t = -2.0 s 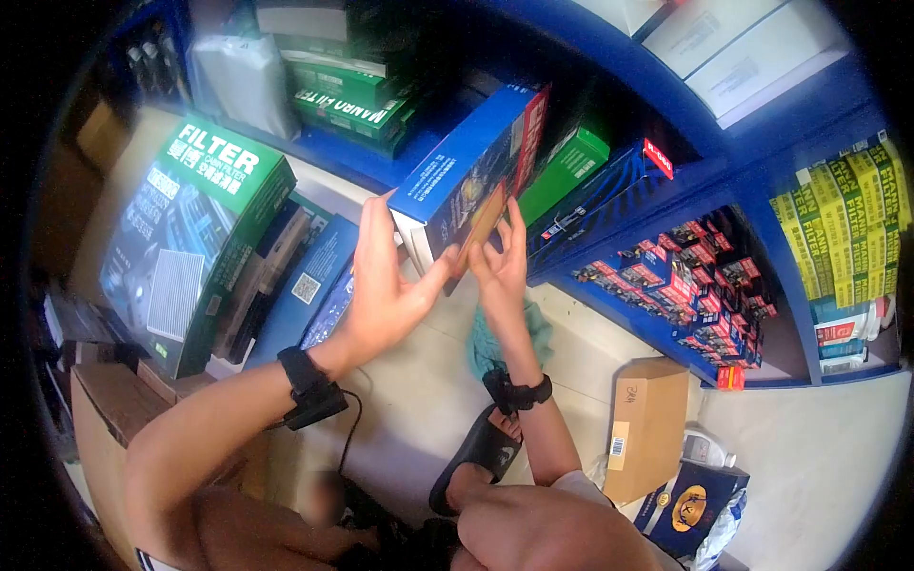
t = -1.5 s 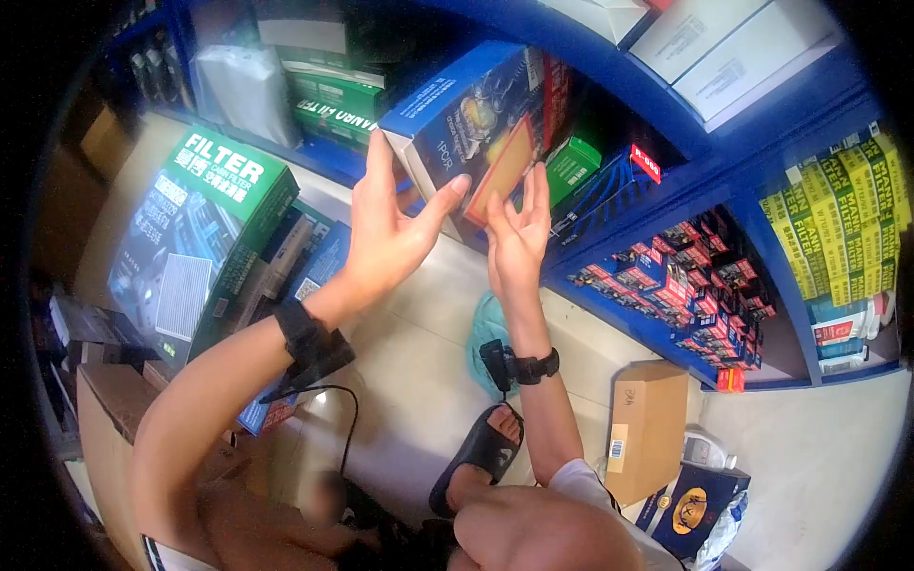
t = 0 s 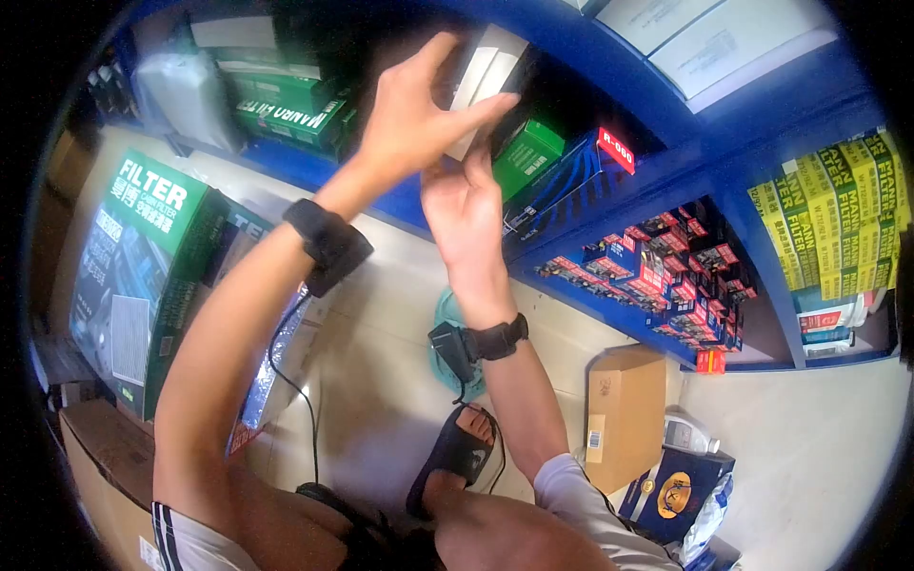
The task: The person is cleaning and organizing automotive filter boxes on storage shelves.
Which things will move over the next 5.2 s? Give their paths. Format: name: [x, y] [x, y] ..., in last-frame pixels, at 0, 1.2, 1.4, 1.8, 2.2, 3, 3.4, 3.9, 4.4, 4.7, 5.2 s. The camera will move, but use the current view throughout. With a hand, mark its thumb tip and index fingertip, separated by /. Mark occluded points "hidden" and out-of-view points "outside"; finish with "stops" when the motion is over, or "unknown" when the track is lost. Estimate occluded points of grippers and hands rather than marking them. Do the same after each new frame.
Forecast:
small blue and red air filter box: [488, 83] [515, 109] [522, 108] [483, 106] [452, 178] [423, 264] [443, 257] [449, 270] [438, 286] [416, 321] [416, 321]
left hand: [503, 98]/[470, 44] [477, 99]/[476, 90] [482, 102]/[480, 91] [455, 84]/[475, 107] [428, 108]/[425, 143] [400, 327]/[366, 296] [411, 331]/[386, 298] [420, 344]/[390, 312] [376, 358]/[356, 337] [230, 355]/[208, 335] [123, 380]/[109, 390]
right hand: [481, 134]/[482, 101] [491, 149]/[475, 125] [500, 151]/[484, 128] [473, 166]/[456, 147] [443, 247]/[428, 226] [425, 326]/[446, 280] [431, 278]/[438, 257] [418, 288]/[446, 254] [409, 291]/[454, 243] [318, 317]/[336, 242] [161, 253]/[234, 204]

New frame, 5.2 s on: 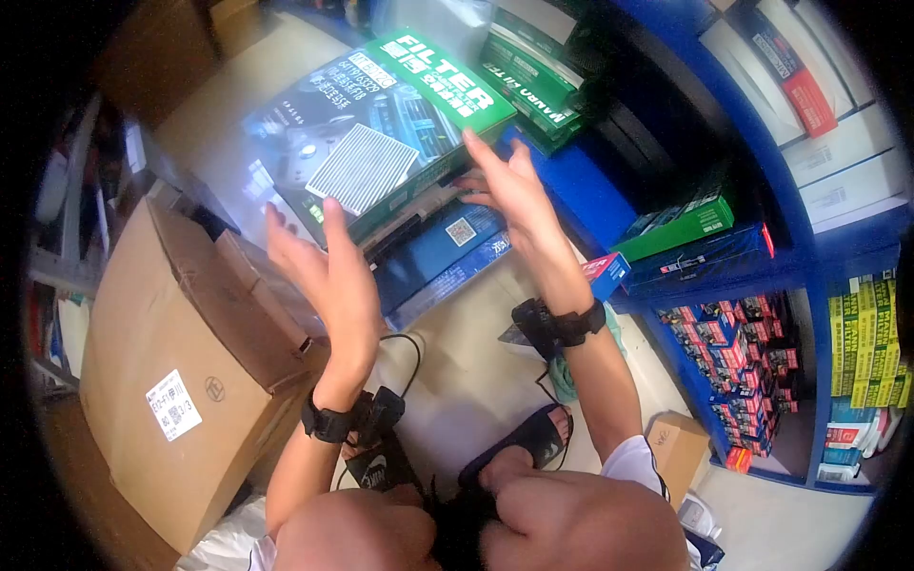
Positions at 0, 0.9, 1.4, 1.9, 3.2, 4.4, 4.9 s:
green cabin filter box: [374, 140] [394, 140] [475, 152] [566, 160] [644, 127] [645, 137] [656, 190]
left hand: [328, 197]/[273, 201] [325, 208]/[306, 204] [414, 197]/[384, 182] [552, 220]/[503, 177] [663, 177]/[633, 128] [658, 187]/[636, 140] [638, 220]/[629, 181]
right hand: [466, 126]/[505, 138] [493, 122]/[479, 127] [598, 167]/[577, 162] [663, 216]/[646, 207] [666, 186]/[670, 179] [644, 195]/[649, 179] [653, 209]/[673, 202]

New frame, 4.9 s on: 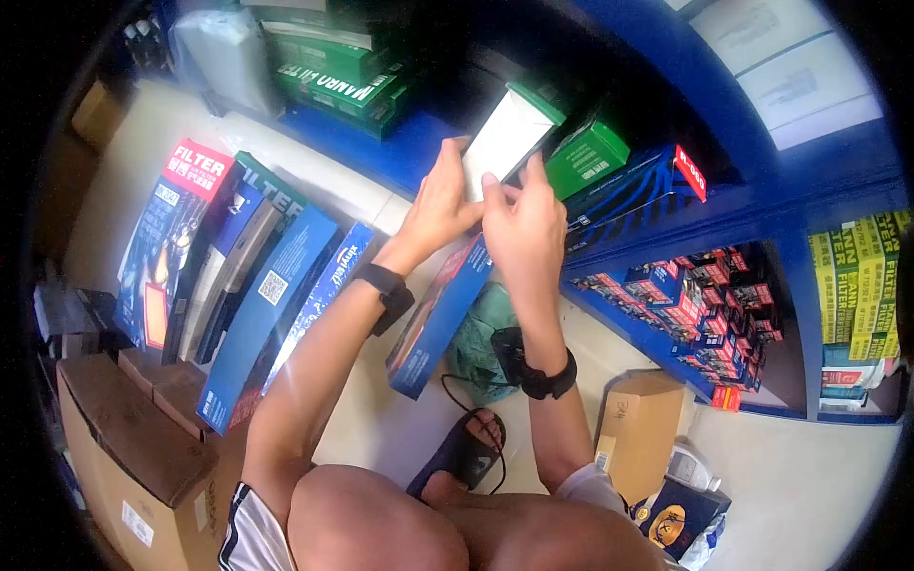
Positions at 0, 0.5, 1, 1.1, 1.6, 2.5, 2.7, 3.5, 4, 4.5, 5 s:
small blue and red air filter box: [440, 317] [440, 317] [440, 317] [440, 317] [440, 317] [454, 300] [455, 296] [449, 304] [463, 304] [476, 266] [508, 196]
green cabin filter box: [511, 136] [518, 159] [514, 161] [508, 165] stops
left hand: [492, 186]/[465, 139] [489, 190]/[480, 153] [474, 201]/[468, 154] [465, 217]/[449, 164] [356, 306]/[343, 268] [435, 372]/[415, 315] [435, 371]/[414, 316] [418, 331]/[407, 313] [395, 285]/[397, 281] [393, 250]/[422, 255] [419, 243]/[388, 185]
right hand: [490, 173]/[529, 148] [514, 188]/[545, 158] [506, 199]/[529, 138] [503, 201]/[527, 137] [424, 234]/[414, 200] [453, 269]/[478, 225] [451, 271]/[474, 225] [432, 280]/[480, 221] [476, 294]/[524, 220] [495, 326]/[541, 242] [563, 231]/[615, 183]

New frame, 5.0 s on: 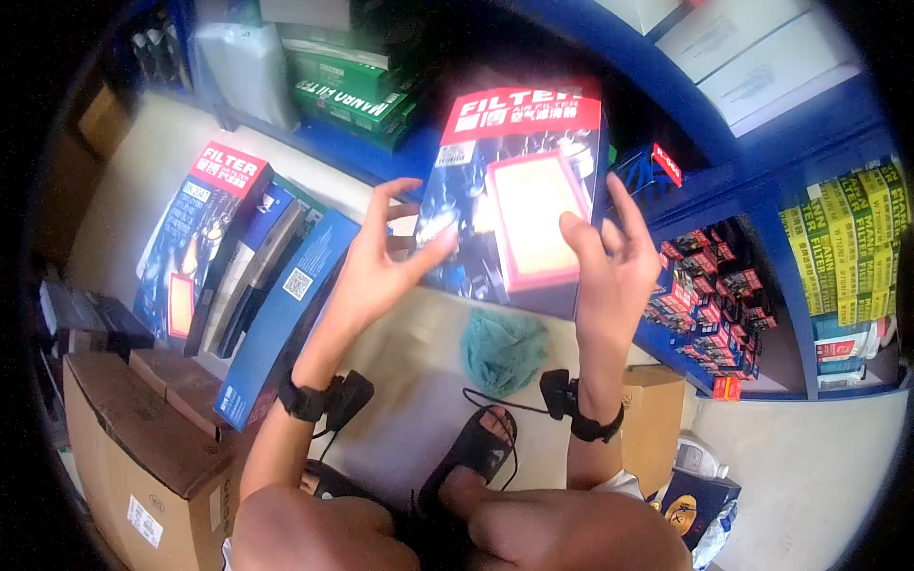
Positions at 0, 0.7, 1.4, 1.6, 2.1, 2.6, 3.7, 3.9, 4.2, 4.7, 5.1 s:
small blue and red air filter box: [514, 197] [534, 129] [499, 103] [530, 134] [570, 133] [536, 110] [531, 76] [537, 75] [575, 96] [589, 113] [587, 113]
left hand: [448, 229]/[414, 184] [472, 190]/[473, 123] [468, 163]/[447, 114] [469, 168]/[473, 122] [501, 158]/[513, 109] [483, 159]/[485, 107] [522, 118]/[501, 81] [529, 112]/[509, 79] [548, 128]/[542, 92] [558, 147]/[559, 104] [545, 155]/[544, 109]
right hand: [567, 211]/[605, 176] [540, 90]/[612, 87] [485, 164]/[540, 126] [498, 147]/[518, 131] [542, 129]/[542, 130] [502, 124]/[536, 104] [524, 101]/[551, 79] [520, 120]/[559, 94] [539, 128]/[565, 115] [552, 154]/[605, 128] [543, 162]/[611, 128]

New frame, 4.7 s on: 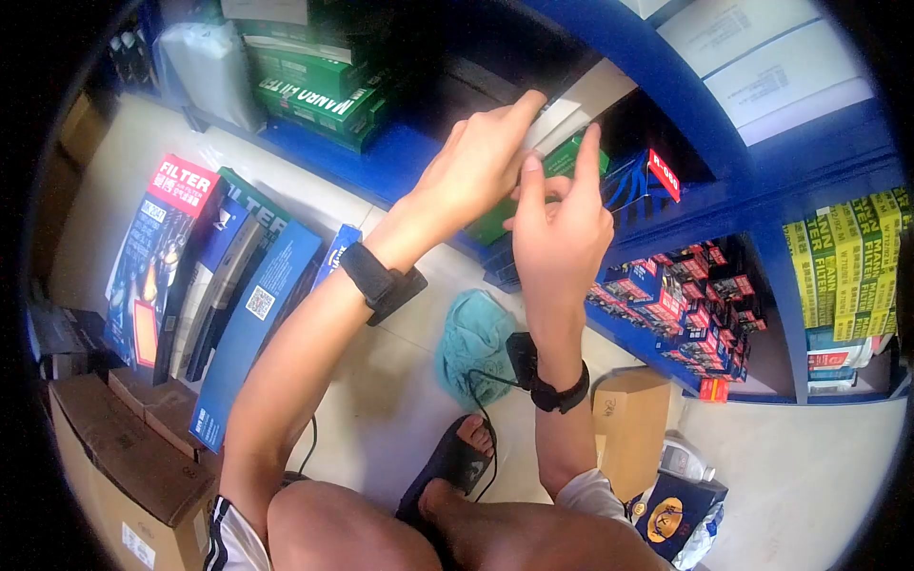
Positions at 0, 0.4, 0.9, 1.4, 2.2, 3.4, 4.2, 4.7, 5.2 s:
thin blue and white box: [337, 254] [337, 254] [337, 254] [290, 322] [330, 288] [419, 191] [451, 142] [448, 149] [439, 160]
left hand: [537, 149]/[539, 100] [522, 159]/[521, 105] [408, 260]/[404, 215] [317, 344]/[296, 309] [326, 302]/[299, 281] [400, 202]/[416, 185] [430, 184]/[434, 153] [450, 187]/[447, 143] [417, 199]/[409, 155]
right hand: [529, 160]/[592, 128] [518, 170]/[600, 129] [443, 222]/[462, 169] [362, 296]/[322, 271] [403, 276]/[420, 221] [409, 226]/[456, 162] [435, 163]/[467, 126] [440, 166]/[477, 121] [437, 169]/[467, 122]

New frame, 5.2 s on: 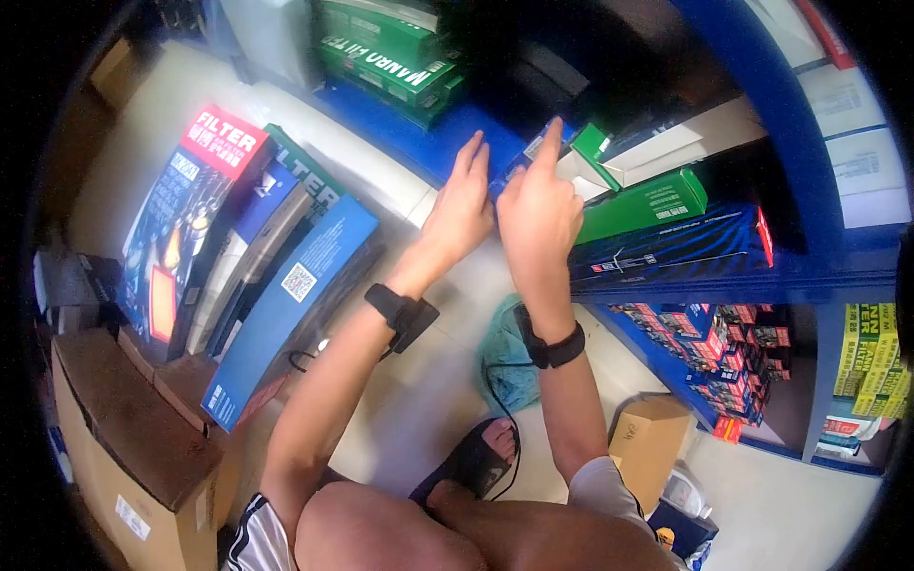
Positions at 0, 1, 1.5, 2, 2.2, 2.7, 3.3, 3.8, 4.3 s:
long blue filter box with QR code: [288, 311] [293, 310] [300, 317] [313, 285] [339, 265] [377, 252] [404, 215] [424, 221] [458, 208]
left hand: [489, 193]/[487, 143] [295, 321]/[270, 284] [295, 328]/[282, 299] [310, 316]/[270, 273] [316, 304]/[279, 277] [362, 258]/[309, 238] [389, 215]/[327, 198] [432, 214]/[372, 167] [393, 201]/[396, 197]
right hand: [520, 167]/[560, 121] [368, 260]/[327, 201] [377, 260]/[340, 203] [397, 227]/[411, 149] [410, 242]/[433, 171] [405, 388]/[371, 273] [427, 373]/[444, 277] [413, 376]/[368, 331] [402, 313]/[444, 220]

